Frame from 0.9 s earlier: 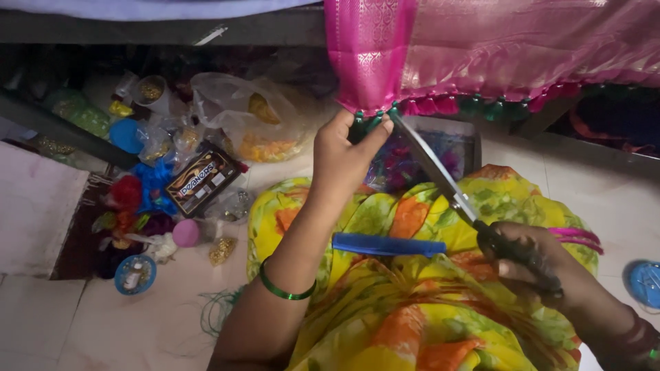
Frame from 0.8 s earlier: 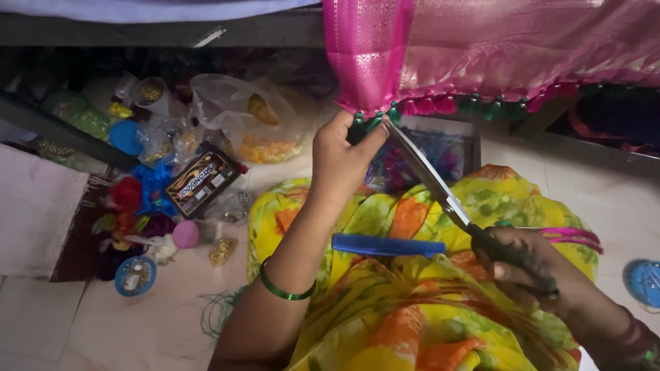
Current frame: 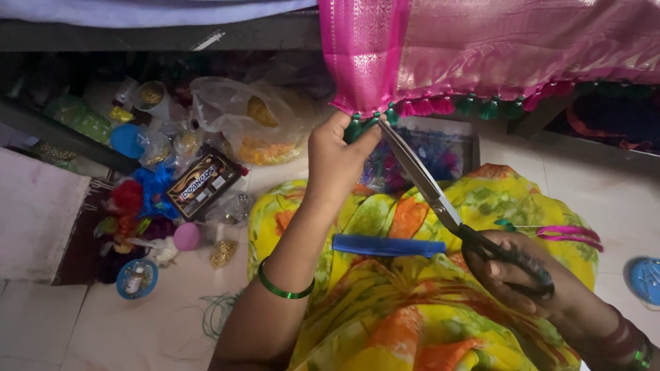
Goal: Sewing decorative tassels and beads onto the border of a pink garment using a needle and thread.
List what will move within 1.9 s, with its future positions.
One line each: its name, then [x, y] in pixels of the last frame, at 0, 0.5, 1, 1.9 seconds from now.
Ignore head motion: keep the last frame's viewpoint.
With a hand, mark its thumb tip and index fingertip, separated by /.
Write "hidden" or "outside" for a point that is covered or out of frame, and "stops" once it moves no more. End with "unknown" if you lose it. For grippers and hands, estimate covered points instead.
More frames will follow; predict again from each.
black-handled scissors: [459, 227] [460, 226] [458, 225] [504, 180]
left hand: [379, 127]/[379, 115] [379, 127]/[378, 117] [379, 128]/[376, 116] [349, 108]/[347, 95]
right hand: [494, 261]/[495, 276] [494, 260]/[492, 275] [488, 266]/[487, 273] [516, 236]/[533, 208]

